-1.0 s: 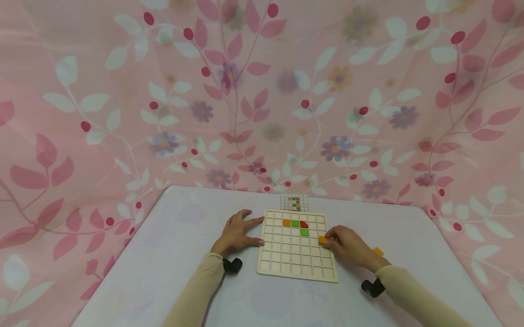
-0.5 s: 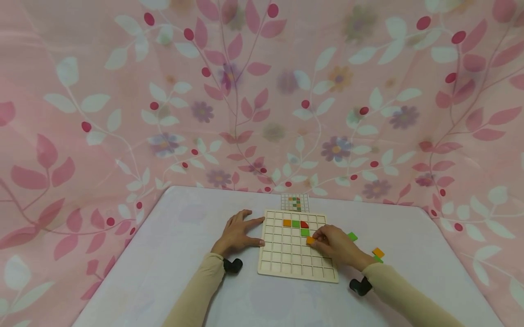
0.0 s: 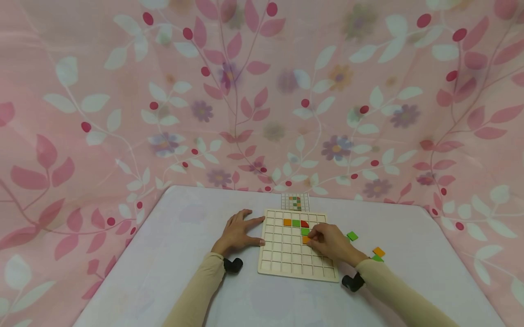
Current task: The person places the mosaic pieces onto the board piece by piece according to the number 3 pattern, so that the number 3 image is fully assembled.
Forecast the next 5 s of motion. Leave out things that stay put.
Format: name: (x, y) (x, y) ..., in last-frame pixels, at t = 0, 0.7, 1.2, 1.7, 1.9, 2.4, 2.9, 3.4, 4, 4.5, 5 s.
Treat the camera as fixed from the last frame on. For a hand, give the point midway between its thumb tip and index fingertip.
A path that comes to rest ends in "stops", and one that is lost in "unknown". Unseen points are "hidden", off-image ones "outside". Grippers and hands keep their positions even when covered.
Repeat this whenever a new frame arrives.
green square tile: (352, 236) (352, 236) (352, 236) (352, 236) (352, 236) (353, 236) (352, 235) (345, 236) (328, 236) (314, 238) (303, 238)
right hand: (307, 243) (307, 243) (308, 240) (338, 236) (350, 236) (353, 238) (354, 238) (347, 238) (330, 238) (315, 240) (303, 241)

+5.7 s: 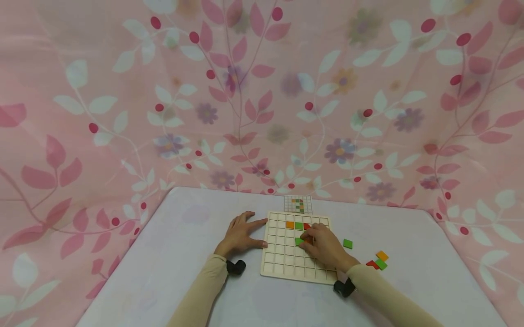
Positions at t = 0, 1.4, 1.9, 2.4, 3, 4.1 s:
right hand: (298, 245) (303, 242) (333, 243) (364, 251) (377, 261) (376, 267)

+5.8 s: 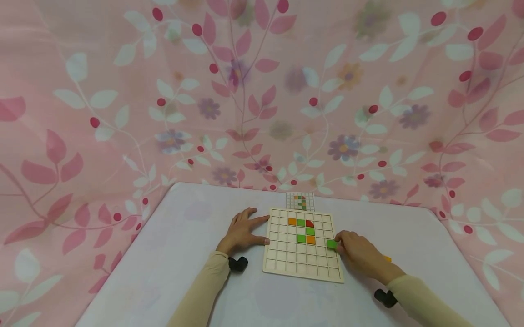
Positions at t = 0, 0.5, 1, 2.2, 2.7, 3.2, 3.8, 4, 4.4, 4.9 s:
green square tile: (332, 244) (319, 245) (313, 247) stops
red quarter-circle tile: (372, 262) (372, 262) (372, 262) (372, 262) hidden hidden hidden (368, 263) (366, 263) (361, 263)
right hand: (335, 247) (322, 247) (315, 250) (314, 252) (340, 244) (351, 246) (365, 261) (366, 267) stops

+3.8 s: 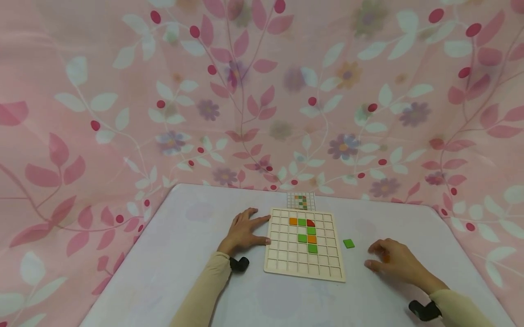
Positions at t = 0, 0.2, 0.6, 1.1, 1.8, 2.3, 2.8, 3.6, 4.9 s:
red quarter-circle tile: hidden (369, 262) (367, 262) (362, 262) (336, 256) (319, 256) (313, 258) stops
right hand: (367, 260) (368, 266) (365, 263) (365, 265) (337, 259) (322, 258) (314, 260) (316, 259) (350, 248)

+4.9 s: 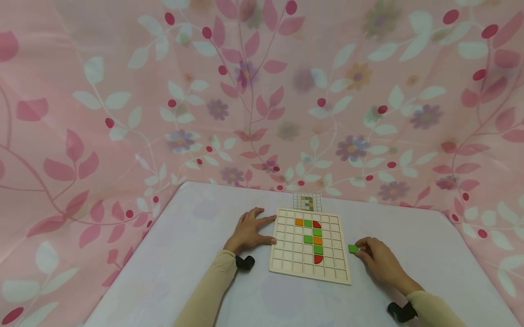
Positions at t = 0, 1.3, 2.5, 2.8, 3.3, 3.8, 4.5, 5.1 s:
green square tile: (354, 249) (330, 251) (310, 257) stops
right hand: (357, 250) (333, 252) (310, 262) (309, 262) (309, 260) (339, 254) (382, 260) (393, 263)

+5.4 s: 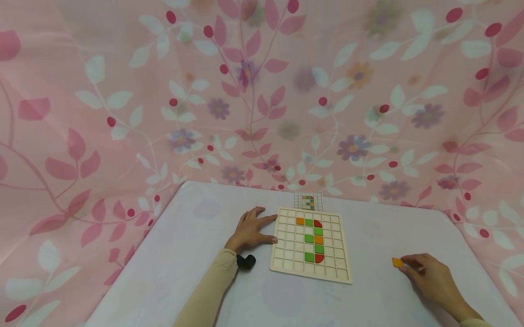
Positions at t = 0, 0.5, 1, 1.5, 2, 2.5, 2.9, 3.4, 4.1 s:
orange square tile: (397, 263) (387, 261) (362, 261) (347, 258) (330, 257) (315, 254) (308, 255) (300, 254) (299, 256)
right hand: (401, 267) (392, 265) (366, 266) (350, 261) (332, 260) (317, 257) (310, 257) (302, 257) (300, 261)

